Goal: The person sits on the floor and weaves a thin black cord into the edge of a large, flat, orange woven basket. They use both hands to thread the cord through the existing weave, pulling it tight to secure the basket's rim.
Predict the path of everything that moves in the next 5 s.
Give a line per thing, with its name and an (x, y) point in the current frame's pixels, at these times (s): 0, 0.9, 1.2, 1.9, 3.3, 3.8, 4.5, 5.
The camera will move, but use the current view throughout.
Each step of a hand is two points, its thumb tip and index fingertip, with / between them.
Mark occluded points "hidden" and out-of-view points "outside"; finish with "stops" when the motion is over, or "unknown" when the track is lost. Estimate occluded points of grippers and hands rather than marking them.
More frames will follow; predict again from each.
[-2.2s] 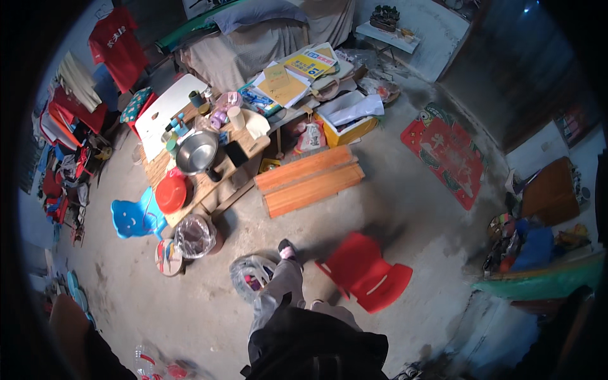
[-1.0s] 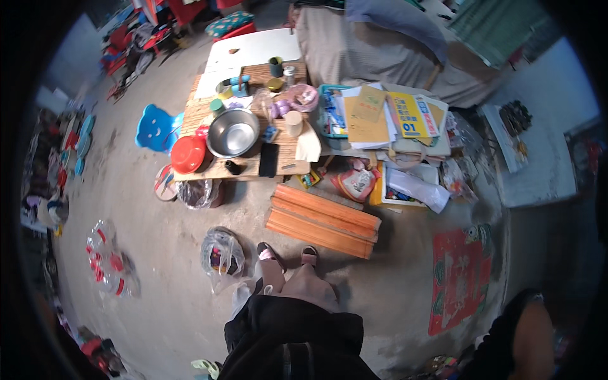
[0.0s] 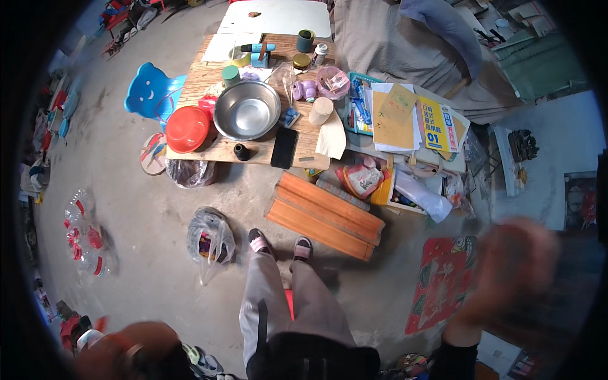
orange woven bamboo mat: (324, 216) (324, 216) (324, 216) (324, 216) (320, 208) (326, 212) (329, 213) (282, 275)
right hand: (453, 233)/(459, 219) (315, 294)/(304, 285) (305, 285)/(295, 275) (296, 273)/(296, 269) (363, 237)/(366, 239) (378, 241)/(380, 238) (402, 238)/(396, 235) (347, 269)/(346, 269)

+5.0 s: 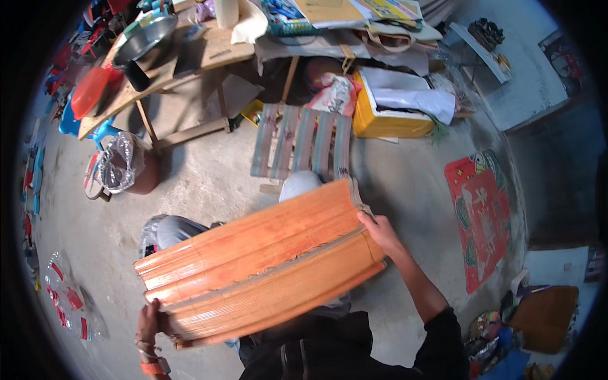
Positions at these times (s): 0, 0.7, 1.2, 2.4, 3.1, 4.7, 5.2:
orange woven bamboo mat: (261, 264) (265, 261) (261, 259) (271, 249) (278, 247) (262, 250) (268, 248)
thin black cord with needle: hidden hidden hidden (351, 219) (359, 218) hidden (362, 212)
left hand: (154, 301)/(152, 299) (218, 244)/(211, 242) (228, 233)/(229, 222) (322, 234)/(318, 228) (327, 248)/(328, 240) (312, 265)/(307, 260) (316, 261)/(308, 258)
right hand: (360, 214)/(359, 219) (364, 215)/(364, 214) (331, 218)/(334, 217) (353, 219)/(352, 219) (373, 213)/(372, 207) unknown

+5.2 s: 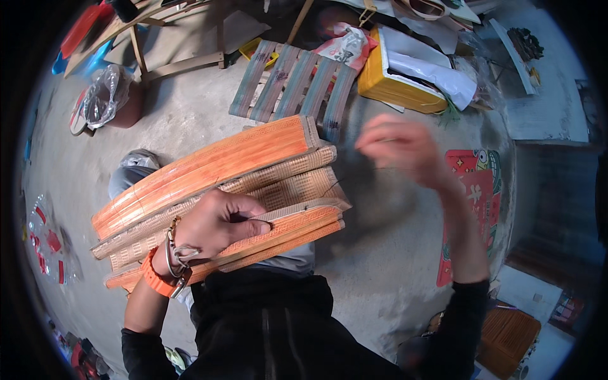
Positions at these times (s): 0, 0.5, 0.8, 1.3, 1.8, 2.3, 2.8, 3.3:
orange woven bamboo mat: (223, 201) (211, 205) (210, 205) (208, 204) (203, 204) stops
thin black cord with needle: (337, 180) (282, 204) (281, 206) (281, 204) (279, 204) (279, 205) (280, 205) (273, 205)
left hand: (266, 231)/(259, 225) (255, 229)/(257, 218) stops
right hand: (378, 149)/(369, 144) (292, 205)/(281, 208) (290, 212)/(278, 213) (289, 212)/(277, 210) (292, 218)/(273, 213) (293, 224)/(278, 216) (292, 220)/(277, 214) (282, 213)/(268, 210)

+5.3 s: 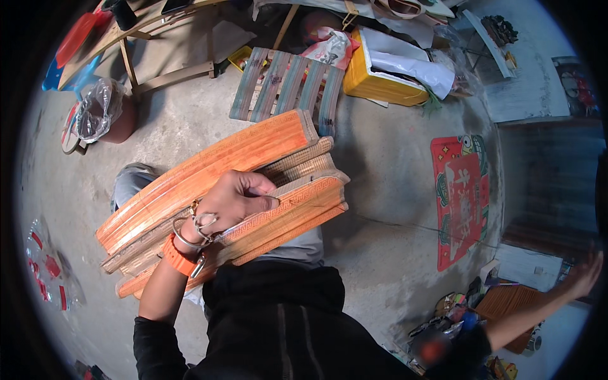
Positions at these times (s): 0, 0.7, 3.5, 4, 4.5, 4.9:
orange woven bamboo mat: (225, 201) (223, 199) (239, 197) (224, 201) (218, 204) (216, 207)
thin black cord with needle: (409, 225) (294, 202) (411, 190) (313, 194) (282, 214) (281, 214)
left hand: (275, 205)/(274, 201) (272, 204)/(269, 199) (261, 257)/(268, 245) (261, 253)/(262, 243) (256, 241)/(253, 231) (256, 240)/(255, 231)

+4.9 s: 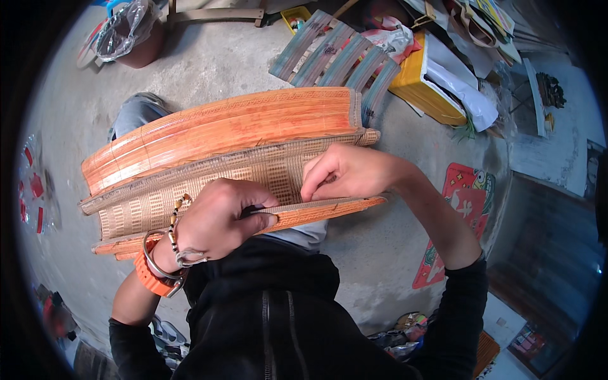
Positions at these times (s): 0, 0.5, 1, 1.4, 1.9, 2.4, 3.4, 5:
thin black cord with needle: (306, 200) (302, 203) (302, 204) (303, 203) (304, 205) (304, 206) (293, 200) hidden
left hand: (272, 223)/(273, 212) (273, 224)/(276, 211) (274, 225)/(275, 213) (275, 223)/(276, 213) (275, 227)/(276, 214) (277, 229)/(278, 217) (276, 222)/(276, 212) (267, 199)/(265, 190)
right hand: (315, 202)/(307, 206) (311, 206)/(302, 208) (311, 207)/(301, 209) (312, 205)/(303, 207) (315, 206)/(304, 210) (313, 210)/(301, 213) (306, 197)/(294, 190) unknown

